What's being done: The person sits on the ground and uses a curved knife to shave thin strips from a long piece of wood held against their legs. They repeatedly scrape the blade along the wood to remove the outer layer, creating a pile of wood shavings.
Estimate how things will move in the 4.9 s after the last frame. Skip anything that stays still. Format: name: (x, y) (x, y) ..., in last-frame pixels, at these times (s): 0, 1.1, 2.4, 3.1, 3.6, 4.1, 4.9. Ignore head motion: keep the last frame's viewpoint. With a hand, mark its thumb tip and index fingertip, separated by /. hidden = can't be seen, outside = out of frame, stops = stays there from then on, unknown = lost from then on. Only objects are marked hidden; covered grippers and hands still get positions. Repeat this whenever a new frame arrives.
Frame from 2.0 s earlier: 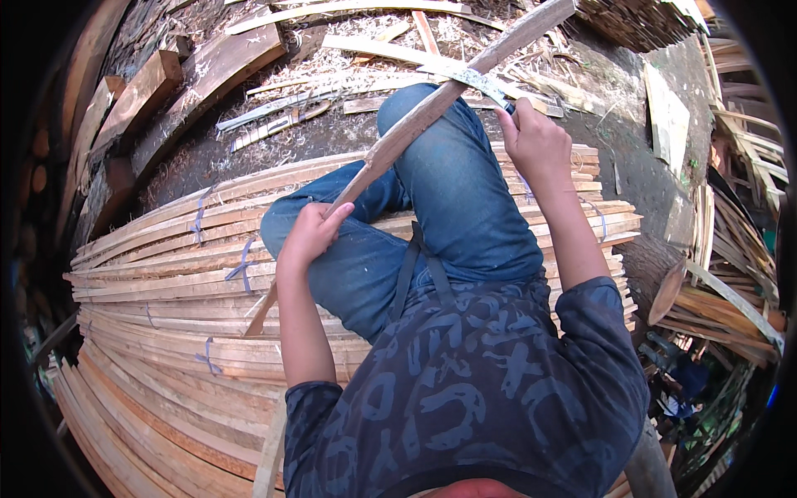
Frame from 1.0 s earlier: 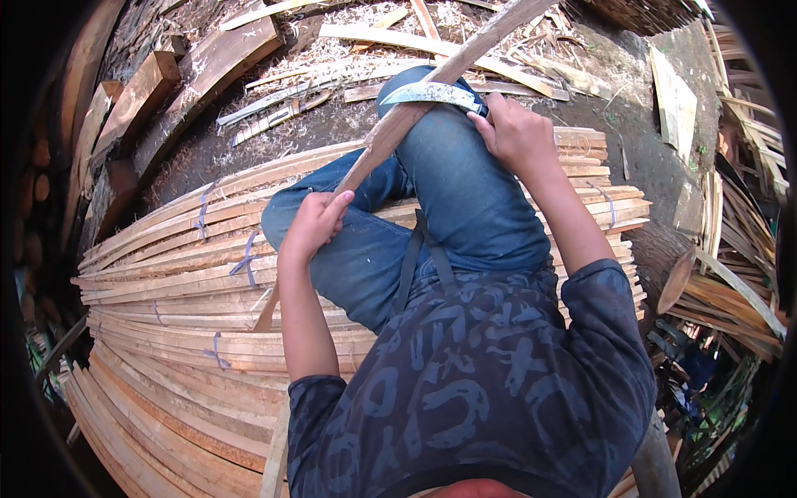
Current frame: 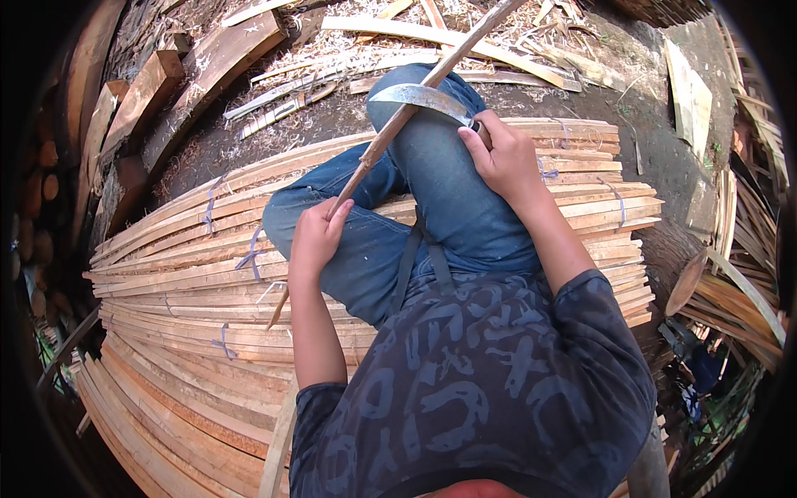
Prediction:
long flat wooden stick: (398, 120) (434, 131) (454, 124) (460, 131) (452, 139) (441, 141) (438, 143)
curved knife: (445, 103) (480, 129) (476, 143) (483, 133) (555, 113) (472, 136) (553, 89)
left hand: (350, 201)/(339, 218) (350, 220)/(339, 230) (354, 214)/(340, 223) (353, 210)/(337, 220) (343, 216)/(330, 227) (348, 213)/(331, 226) (349, 213)/(327, 229)
right hand: (462, 133)/(477, 130) (492, 151)/(519, 148) (492, 179)/(506, 165) (490, 180)/(497, 189) (535, 155)/(551, 184) (473, 184)/(502, 199) (535, 137)/(556, 172)

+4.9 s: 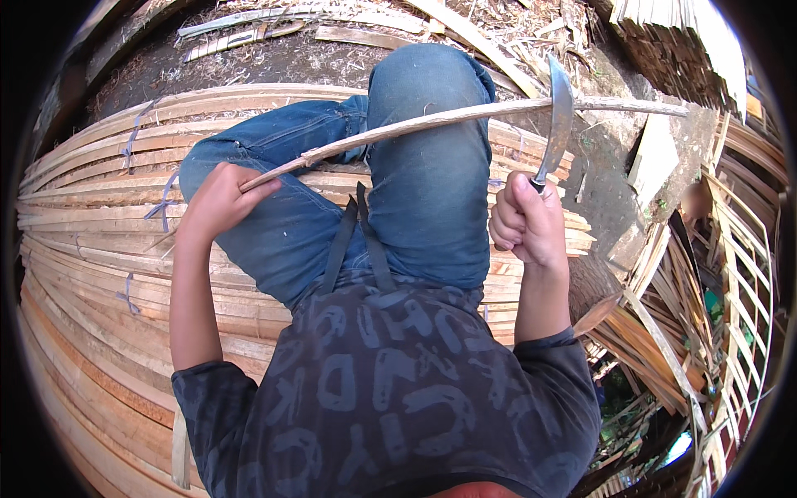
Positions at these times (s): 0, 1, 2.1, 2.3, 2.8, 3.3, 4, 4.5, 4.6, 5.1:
long flat wooden stick: (398, 128) (396, 119) (390, 102) (390, 104) (371, 101) (396, 113) (383, 115) stops
curved knife: (559, 131) (676, 148) (468, 107) (444, 105) (418, 80) (428, 65) (443, 57) (460, 40) (420, 52) (474, 48)
left hand: (277, 183)/(249, 195) (272, 181)/(242, 192) (305, 203)/(273, 237) (320, 216)/(291, 250) (330, 225)/(308, 263) (340, 236)/(324, 269) (330, 245)/(317, 275) stops
right hand: (518, 171)/(523, 212) (641, 155)/(629, 193) (469, 165)/(489, 150) (453, 149)/(466, 133) (433, 116)/(465, 119) (457, 94)/(476, 98) (469, 79)/(484, 85) (487, 70)/(492, 74) (478, 78)/(485, 81) (486, 75)/(497, 79)

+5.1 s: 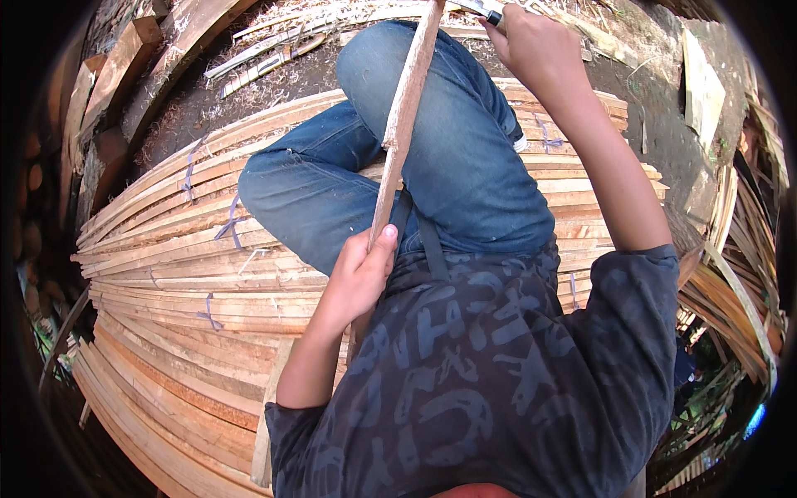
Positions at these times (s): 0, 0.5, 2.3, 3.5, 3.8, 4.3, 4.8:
long flat wooden stick: (410, 90) (411, 93) (433, 96) (420, 104) (437, 108) (439, 115) (452, 109)
curved knife: (479, 7) (434, 45) hidden (495, 26) outside outside outside
left hand: (388, 225)/(383, 257) (388, 226)/(384, 255) (391, 231)/(384, 256) (384, 239)/(376, 262) (401, 241)/(391, 264) stops
right hand: (501, 29)/(514, 31) (472, 61)/(493, 53) outside (526, 34)/(540, 40) outside outside outside

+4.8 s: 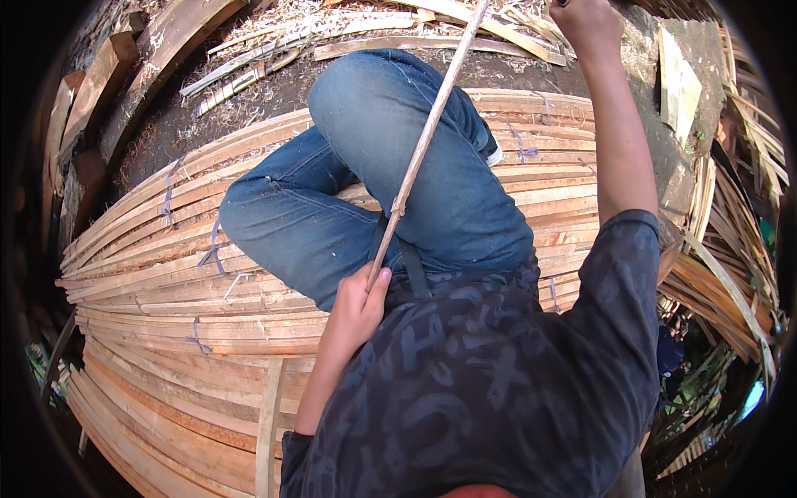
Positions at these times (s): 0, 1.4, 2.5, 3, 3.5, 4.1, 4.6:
long flat wooden stick: (427, 132) (428, 149) (432, 146) (431, 147) (424, 152) (435, 156) (437, 161)
curved knife: (562, 2) (467, 126) (474, 114) (531, 43) (452, 124) (505, 101) (512, 104)
left hand: (385, 266)/(377, 290) (380, 261)/(365, 286) (380, 259)/(366, 284) (380, 258)/(365, 283) (380, 256)/(362, 283) (385, 260)/(375, 279) (389, 260)/(381, 276)
right hand: outside/(568, 2) (494, 155)/(510, 137) (503, 146)/(521, 133) (552, 74)/(573, 69) (483, 153)/(505, 141) (525, 141)/(538, 135) (534, 136)/(566, 134)

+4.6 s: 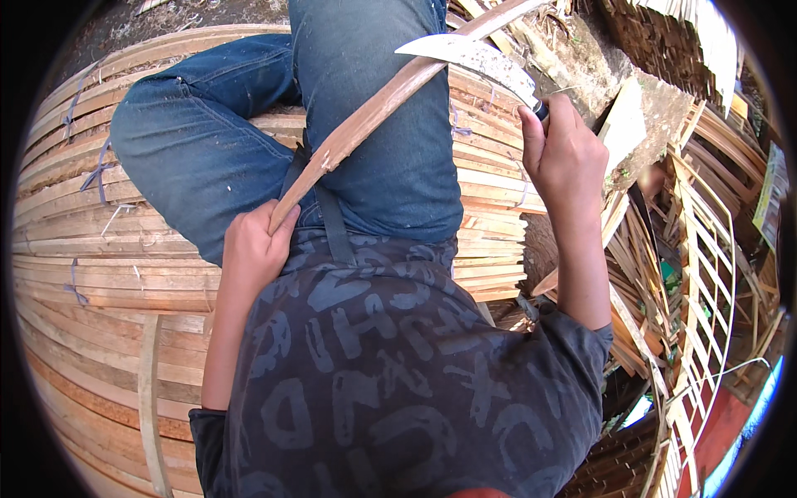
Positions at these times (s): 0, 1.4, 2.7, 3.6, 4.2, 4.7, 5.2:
long flat wooden stick: (384, 103) (380, 97) (354, 93) (339, 74) (351, 59) (347, 52) (355, 49)
curved knife: (503, 70) (561, 32) (419, 83) (435, 77) (672, 130) (463, 47) (701, 145)
left hand: (296, 205)/(281, 225) (292, 201)/(272, 229) (264, 204)/(241, 229) (228, 172)/(187, 184) (234, 156)/(196, 153) stops
right hand: (514, 109)/(547, 121) (558, 71)/(584, 85) (422, 117)/(438, 112) (446, 110)/(486, 116) (648, 141)/(634, 158) (472, 89)/(507, 110) (679, 165)/(661, 180)

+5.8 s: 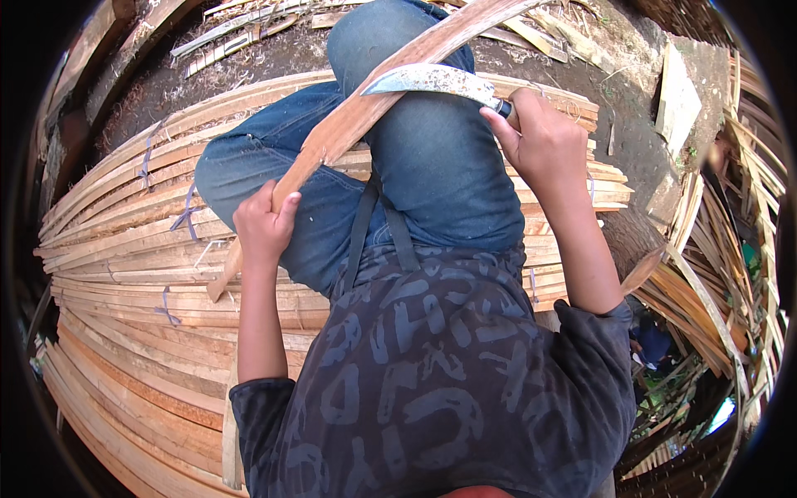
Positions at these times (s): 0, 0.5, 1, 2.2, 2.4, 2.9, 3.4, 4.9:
long flat wooden stick: (377, 93) (386, 85) (390, 78) (399, 78) (398, 75) (399, 74) (402, 79) (392, 79)
curved knife: (460, 83) (534, 49) (527, 64) (469, 66) (432, 91) (608, 47) (427, 81) (478, 71)
left hand: (301, 190)/(279, 191) (304, 184)/(281, 191) (304, 183)/(281, 182) (311, 178)/(288, 182) (310, 178)/(287, 181) (311, 179)/(287, 185) (319, 175)/(293, 179) (307, 170)/(285, 187)
right hand: (480, 114)/(520, 120) (549, 85)/(584, 104) (531, 108)/(556, 127) (489, 103)/(526, 115) (482, 100)/(522, 110) (600, 78)/(593, 101) (448, 113)/(478, 118) (501, 99)/(536, 107)

